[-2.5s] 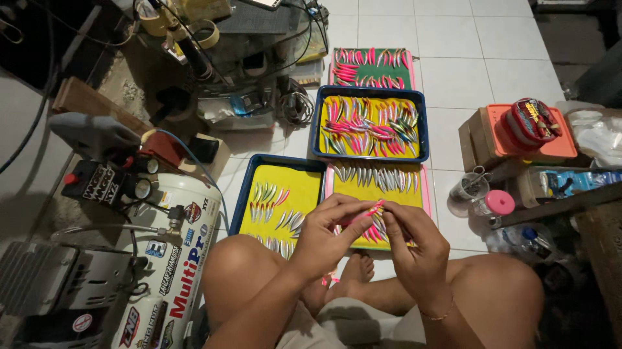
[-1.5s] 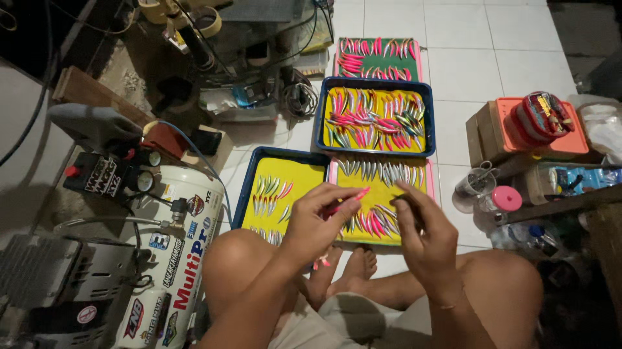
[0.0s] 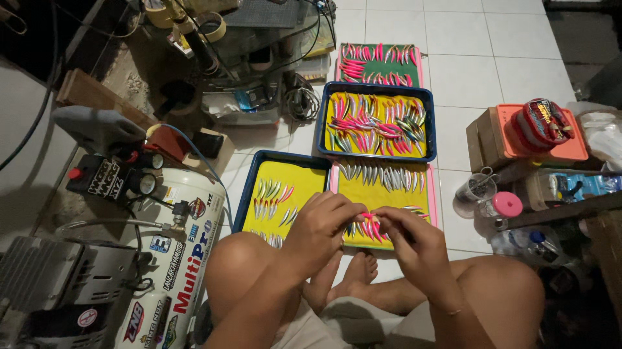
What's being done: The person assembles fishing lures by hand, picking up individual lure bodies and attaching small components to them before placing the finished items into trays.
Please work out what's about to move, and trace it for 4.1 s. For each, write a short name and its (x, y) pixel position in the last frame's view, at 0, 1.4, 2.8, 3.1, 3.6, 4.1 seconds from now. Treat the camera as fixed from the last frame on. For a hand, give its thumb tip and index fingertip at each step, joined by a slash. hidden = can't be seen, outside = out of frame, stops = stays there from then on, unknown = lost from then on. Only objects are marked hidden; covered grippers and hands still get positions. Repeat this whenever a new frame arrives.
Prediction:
pink fishing lure: (358, 219) (354, 198) (355, 209) (355, 209) (352, 210) (357, 219)
slim craft knife: hidden (406, 231) (407, 226) (404, 228) (413, 213) (410, 214)
left hand: (354, 216)/(364, 214) (361, 205)/(364, 195) (362, 211)/(365, 206) (367, 213)/(364, 207) (370, 216)/(368, 202) (374, 219)/(381, 217)
right hand: (386, 225)/(375, 214) (382, 220)/(379, 224) (381, 221)/(377, 225) (379, 220)/(376, 221) (394, 210)/(391, 214) (397, 212)/(391, 211)

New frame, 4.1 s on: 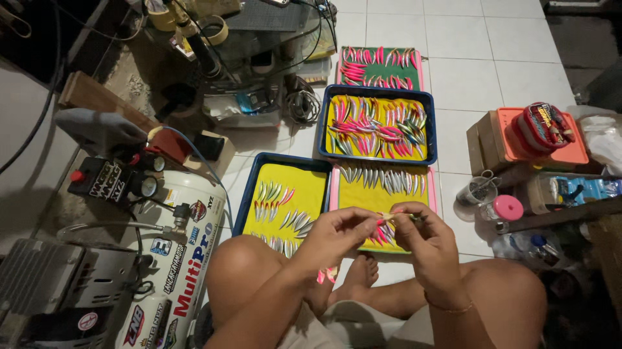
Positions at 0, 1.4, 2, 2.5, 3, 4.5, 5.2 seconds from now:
pink fishing lure: (360, 223) (359, 233) (362, 232) (369, 231) stops
slim craft knife: (412, 218) hidden hidden (445, 230) (415, 243) (417, 248) (440, 234)
clump of pink masking tape scraps: (327, 275) (330, 289) (328, 284) (332, 286) (338, 287) (346, 292) (339, 292)
right hand: (399, 216)/(393, 215) (394, 229)/(382, 223) (406, 226)/(399, 220) (423, 212)/(418, 212) (393, 221)/(391, 220) (395, 224)/(392, 220) (392, 227)/(384, 220)

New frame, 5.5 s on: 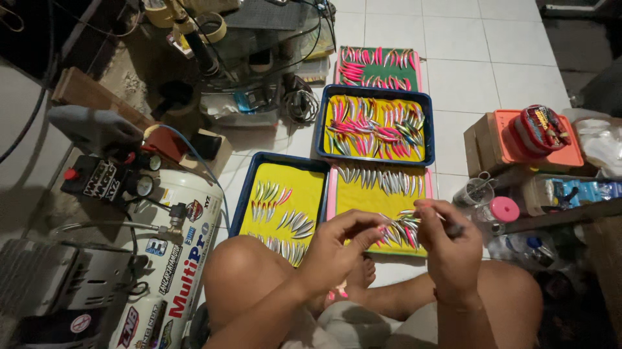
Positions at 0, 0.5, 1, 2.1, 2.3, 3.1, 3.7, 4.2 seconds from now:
pink fishing lure: (369, 231) (373, 227) (380, 226) (382, 224) (378, 226) (383, 225) stops
slim craft knife: (451, 229) (420, 258) (385, 292) (413, 270) (414, 274) (415, 271) (420, 268) (420, 270)
clump of pink masking tape scraps: (336, 294) (329, 282) (327, 273) (337, 277) (321, 266) (334, 275) (316, 270) (326, 283)
left hand: (382, 232)/(388, 223) (368, 215)/(369, 210) (361, 211)/(368, 210) (368, 219)/(371, 209) (349, 206)/(354, 209) (367, 223)/(363, 217) (363, 219)/(359, 212) (368, 226)/(369, 222)
right hand: (424, 210)/(417, 209) (342, 288)/(332, 262) (350, 277)/(365, 239) (386, 235)/(388, 224) (386, 238)/(386, 224) (394, 236)/(395, 220) (394, 239)/(396, 230) (397, 242)/(396, 232)

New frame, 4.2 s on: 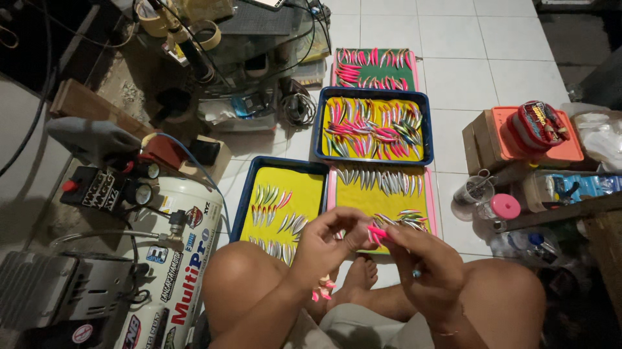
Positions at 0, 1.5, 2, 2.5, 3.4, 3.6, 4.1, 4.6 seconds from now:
pink fishing lure: (378, 233) (377, 250) (381, 245) (366, 228) (238, 174) (256, 184) (286, 200) (289, 200)
slim craft knife: (416, 272) (421, 277) (423, 269) (397, 262) hidden hidden hidden hidden
clump of pink masking tape scraps: (323, 288) (319, 296) (322, 289) (325, 284) (225, 223) (230, 219) (242, 211) (251, 204)
left hand: (363, 230)/(364, 225) (365, 249)/(355, 219) (357, 249)/(359, 240) (361, 224)/(374, 217) (236, 188)/(237, 186) (263, 213)/(266, 213) (289, 208)/(287, 214) (250, 186)/(259, 191)
right hand: (392, 244)/(391, 235) (391, 257)/(395, 249) (387, 253)/(385, 240) (369, 241)/(373, 228) (404, 194)/(412, 200) (404, 194)/(412, 197) (414, 195)/(418, 197) (405, 183)/(407, 192)

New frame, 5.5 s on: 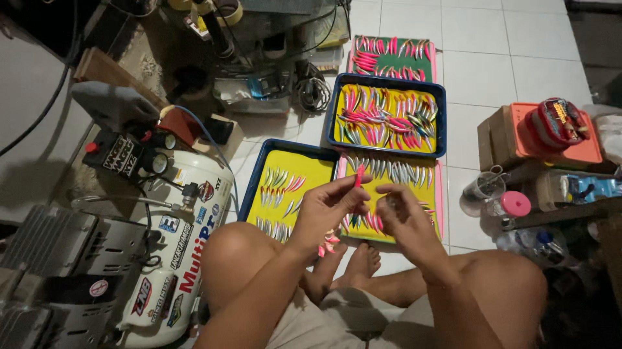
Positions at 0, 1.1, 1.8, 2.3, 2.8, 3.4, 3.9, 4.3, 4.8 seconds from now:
pink fishing lure: (359, 181) (383, 204) (385, 203) (375, 203) (370, 210) (372, 207) (371, 209) (366, 190) (363, 187)
slim craft knife: hidden hidden hidden hidden hidden (396, 226) (400, 223) (395, 224) (402, 208)
clump of pink masking tape scraps: (328, 243) (352, 264) hidden hidden hidden hidden hidden (338, 244) (327, 242)
left hand: (366, 191)/(368, 177) (389, 214)/(391, 198) (387, 213)/(391, 198) (372, 205)/(376, 201) (360, 204)/(369, 203) (367, 204)/(369, 204) (370, 207)/(372, 205) (366, 192)/(359, 184) (364, 192)/(368, 184)
right hand: (378, 210)/(375, 195) (402, 204)/(398, 195) (401, 204)/(399, 189) (395, 205)/(392, 195) (394, 212)/(384, 207) (384, 217)/(383, 213) (392, 215)/(387, 208) (383, 211)/(384, 205) (388, 203)/(377, 213)

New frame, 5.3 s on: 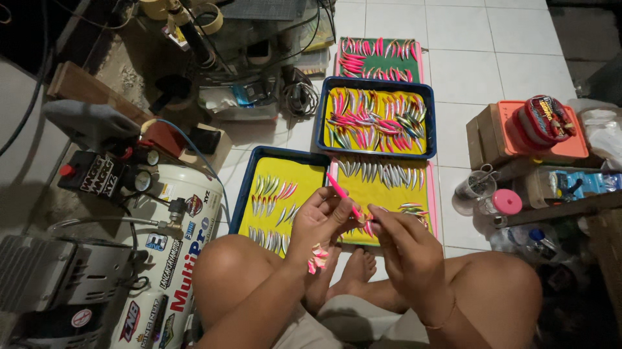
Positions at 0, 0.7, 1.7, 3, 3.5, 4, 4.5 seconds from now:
pink fishing lure: (344, 197) (348, 200) (357, 200) (352, 222) (362, 224) (367, 234) (368, 234)
slim craft knife: hidden hidden hidden hidden (406, 218) (454, 214) (432, 247)
clump of pink masking tape scraps: (317, 259) (325, 268) (323, 273) (330, 278) (322, 271) (316, 286) (320, 286)
left hand: (349, 201)/(347, 194) (360, 212)/(354, 202) (365, 217)/(367, 199) (366, 221)/(367, 214) (370, 222)/(376, 227) (374, 237)/(390, 229) (376, 239)/(382, 232)
right hand: (379, 229)/(373, 208) (377, 230)/(369, 215) (372, 231)/(373, 227) (387, 214)/(381, 220) (388, 216)/(384, 214) (431, 203)/(421, 208) (408, 224)/(406, 221)

